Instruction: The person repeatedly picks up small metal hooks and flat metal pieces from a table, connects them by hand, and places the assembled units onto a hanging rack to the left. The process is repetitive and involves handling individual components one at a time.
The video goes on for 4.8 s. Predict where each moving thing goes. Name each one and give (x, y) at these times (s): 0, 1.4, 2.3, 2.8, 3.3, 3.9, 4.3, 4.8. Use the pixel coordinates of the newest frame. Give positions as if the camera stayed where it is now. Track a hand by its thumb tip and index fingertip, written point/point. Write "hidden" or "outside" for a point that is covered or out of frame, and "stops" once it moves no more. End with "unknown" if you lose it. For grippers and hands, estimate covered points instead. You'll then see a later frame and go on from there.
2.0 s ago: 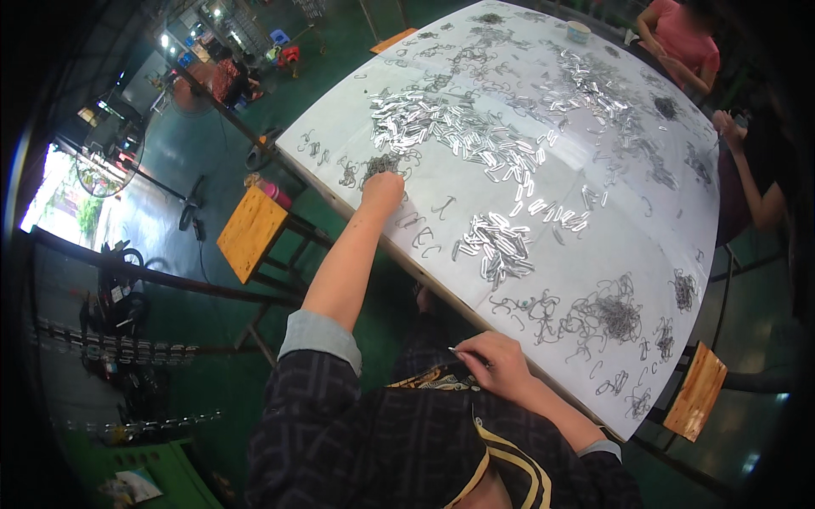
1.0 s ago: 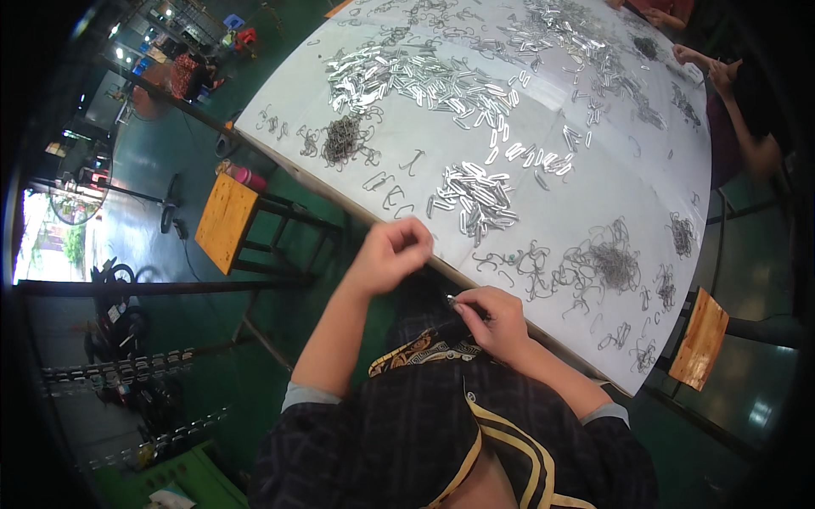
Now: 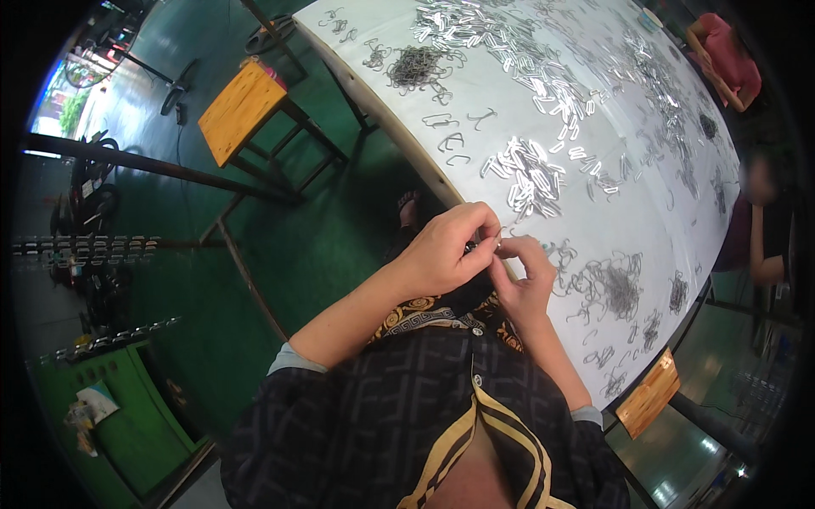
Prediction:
long chain of metal plates and hooks: (497, 248) (170, 243) (85, 360) (89, 342) (82, 341) (80, 256) hidden hidden
left hand: (489, 242)/(491, 234) (42, 258)/(39, 248) unknown
right hand: (492, 254)/(497, 245) (479, 233)/(484, 199) (479, 233)/(483, 204) (480, 231)/(484, 203) (480, 232)/(483, 203) (462, 237)/(470, 206) (431, 257)/(435, 231) (551, 229)/(562, 217)

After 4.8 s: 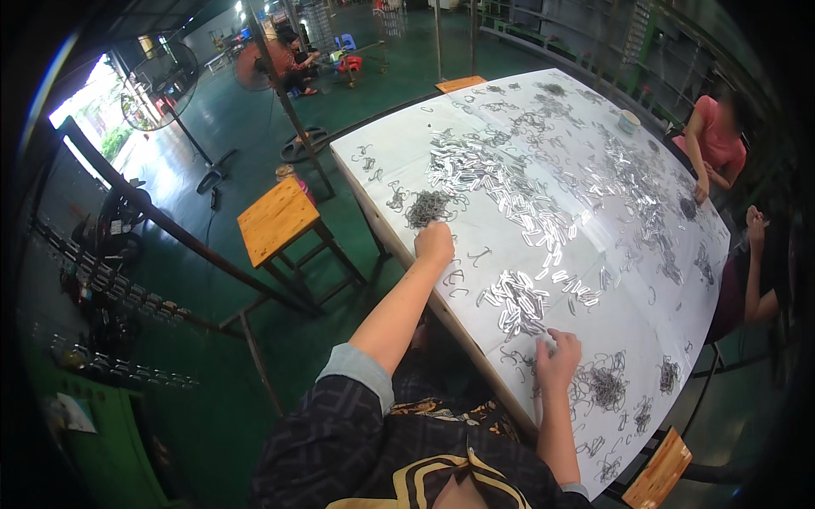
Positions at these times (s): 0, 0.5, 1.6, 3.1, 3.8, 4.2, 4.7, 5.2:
short chain of metal plates and hooks: hidden (532, 330) (508, 329) (508, 329) (510, 322) (515, 321) (518, 325) (507, 329)
small wire hook: hidden hidden (494, 303) (502, 332) (501, 330) hidden hidden hidden
left hand: (443, 239)/(441, 236) (437, 230)/(435, 229) (487, 301)/(489, 299) (497, 339)/(494, 335) (494, 336)/(491, 330) (481, 302)/(484, 295) (434, 233)/(433, 236) (435, 232)/(434, 235)
right hand: (540, 343)/(549, 332) (530, 335)/(534, 330) (508, 331)/(507, 327) (510, 327)/(513, 327) (508, 329)/(511, 325) (516, 326)/(518, 322) (519, 332)/(525, 328) (507, 335)/(512, 331)

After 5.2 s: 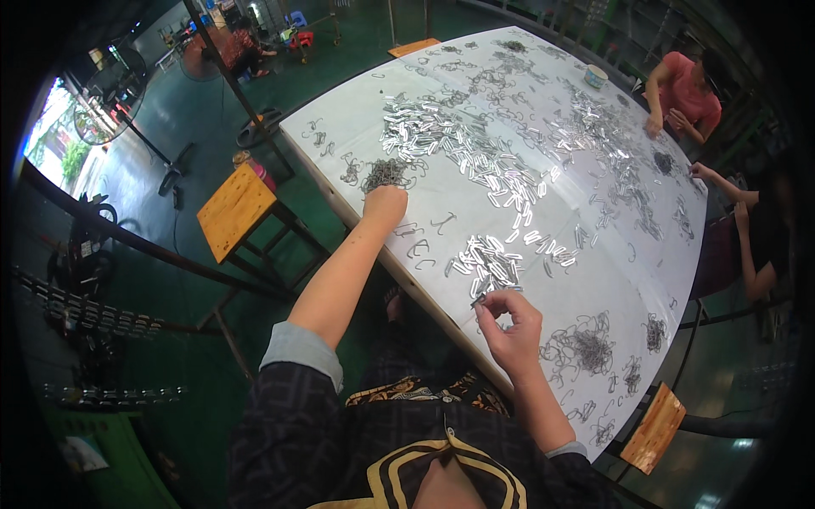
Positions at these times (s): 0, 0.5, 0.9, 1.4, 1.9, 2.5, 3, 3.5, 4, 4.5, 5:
short chain of metal plates and hooks: (479, 302) (471, 308) (463, 314) (449, 326) (428, 336) (448, 321) (443, 324) (426, 343) (427, 338) (429, 339) (440, 338)
small wire hook: hidden (398, 203) (457, 305) (447, 314) hidden hidden hidden hidden hidden hidden hidden
flat oblong metal piece: hidden hidden hidden hidden (514, 289) (456, 310) (445, 320) hidden hidden hidden hidden
left hand: (395, 201)/(394, 205) (398, 209)/(395, 208) (450, 316)/(447, 311) (439, 321)/(442, 314) (419, 330)/(423, 326) (440, 334)/(438, 329) (431, 340)/(431, 334) (398, 202)/(405, 192) (418, 177)/(422, 169) (391, 199)/(399, 195) (423, 176)/(421, 178)
right hand: (479, 308)/(485, 303) (473, 314)/(478, 311) (466, 320)/(470, 315) (472, 325)/(473, 319) (519, 293)/(523, 288) (456, 317)/(456, 313) (447, 327)/(449, 325) (432, 347)/(433, 343) (432, 343)/(434, 338) (434, 344)/(436, 339) (444, 344)/(445, 338)

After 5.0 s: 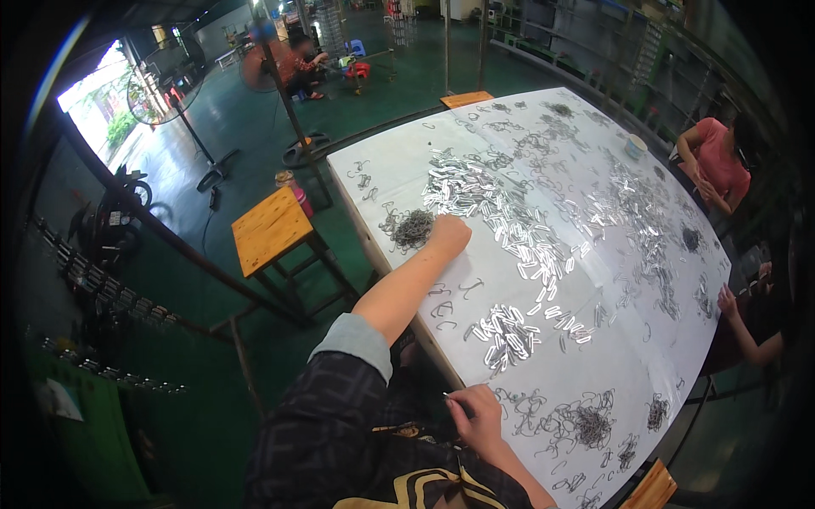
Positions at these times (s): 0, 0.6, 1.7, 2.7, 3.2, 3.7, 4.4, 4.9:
short chain of metal plates and hooks: (447, 397) (448, 397) (438, 411) (467, 400) (460, 402) (462, 403) (460, 403) (452, 403)
small wire hook: hidden (443, 302) (438, 397) hidden hidden hidden hidden hidden
flat oblong metal piece: hidden hidden hidden (476, 386) (462, 398) hidden hidden hidden
left hand: (457, 236)/(455, 238) (442, 308)/(440, 307) (434, 402)/(437, 400) (454, 408)/(458, 403) (446, 412)/(444, 405) (415, 296)/(416, 291) (421, 251)/(419, 250) (424, 292)/(424, 293)
right hand: (450, 403)/(452, 398) (449, 402)/(451, 399) (445, 416)/(450, 411) (476, 395)/(476, 391) (463, 406)/(464, 401) (464, 409)/(466, 406) (465, 408)/(465, 405) (458, 407)/(459, 404)

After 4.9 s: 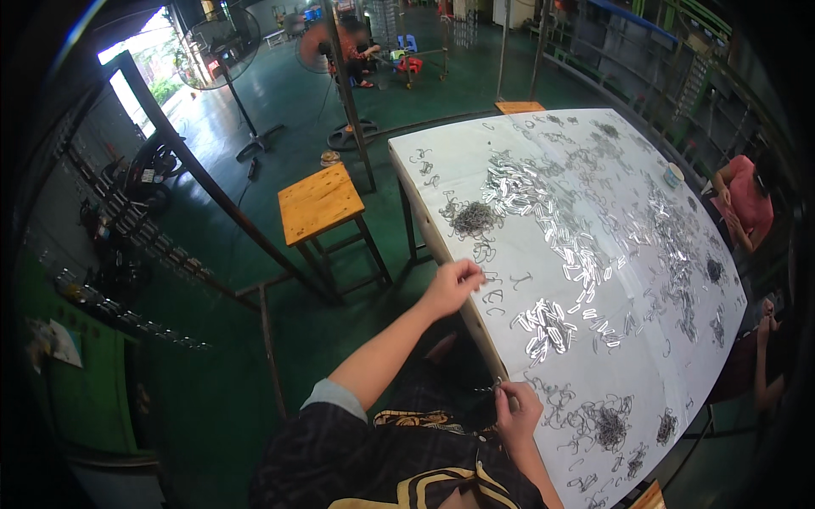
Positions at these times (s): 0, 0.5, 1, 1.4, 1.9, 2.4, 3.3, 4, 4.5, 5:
small wire hook: (485, 279) (494, 375) (498, 375) (491, 378) hidden hidden hidden hidden hidden hidden
left hand: (481, 277)/(480, 278) (487, 378)/(488, 375) (491, 380)/(491, 377) (484, 378)/(491, 377) (479, 377)/(488, 378) (478, 372)/(482, 371) (487, 382)/(492, 378) (471, 288)/(470, 285) (479, 257)/(479, 257) (478, 256)/(478, 257)
right hand: (500, 390)/(502, 387) (500, 385)/(502, 382) (500, 387)/(503, 384) (492, 393)/(496, 386) (549, 339)/(554, 333) (556, 333)/(560, 331) (506, 374)/(511, 365) (500, 380)/(504, 373) stops

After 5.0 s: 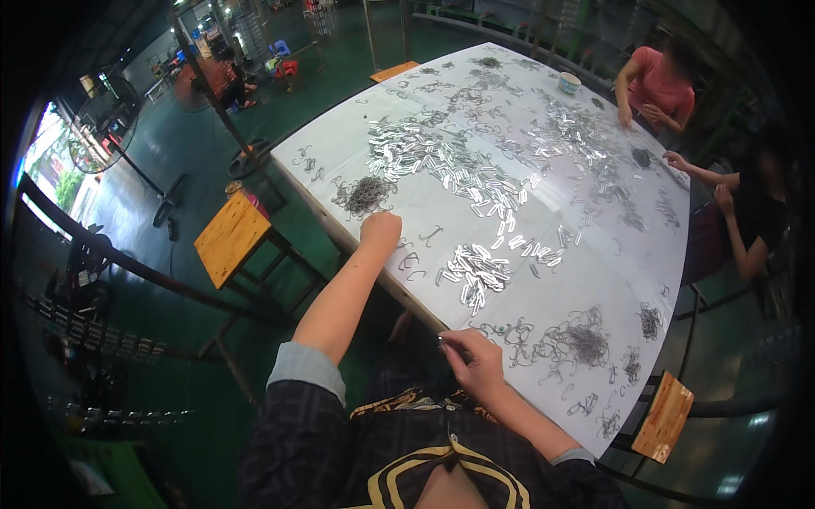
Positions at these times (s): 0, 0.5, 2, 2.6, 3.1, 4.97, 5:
flat oblong metal piece: hidden hidden (502, 275) (444, 320) (444, 321) hidden hidden
left hand: (387, 228)/(387, 229) (421, 299)/(420, 296) (430, 337)/(433, 332) (436, 340)/(434, 337) (392, 241)/(389, 240) (436, 325)/(436, 322) (434, 326)/(435, 323)
right hand: (445, 345)/(445, 335) (453, 340)/(456, 322) (505, 280)/(507, 275) (447, 326)/(446, 322) (449, 328)/(449, 324) (459, 331)/(459, 324) (464, 328)/(464, 322)

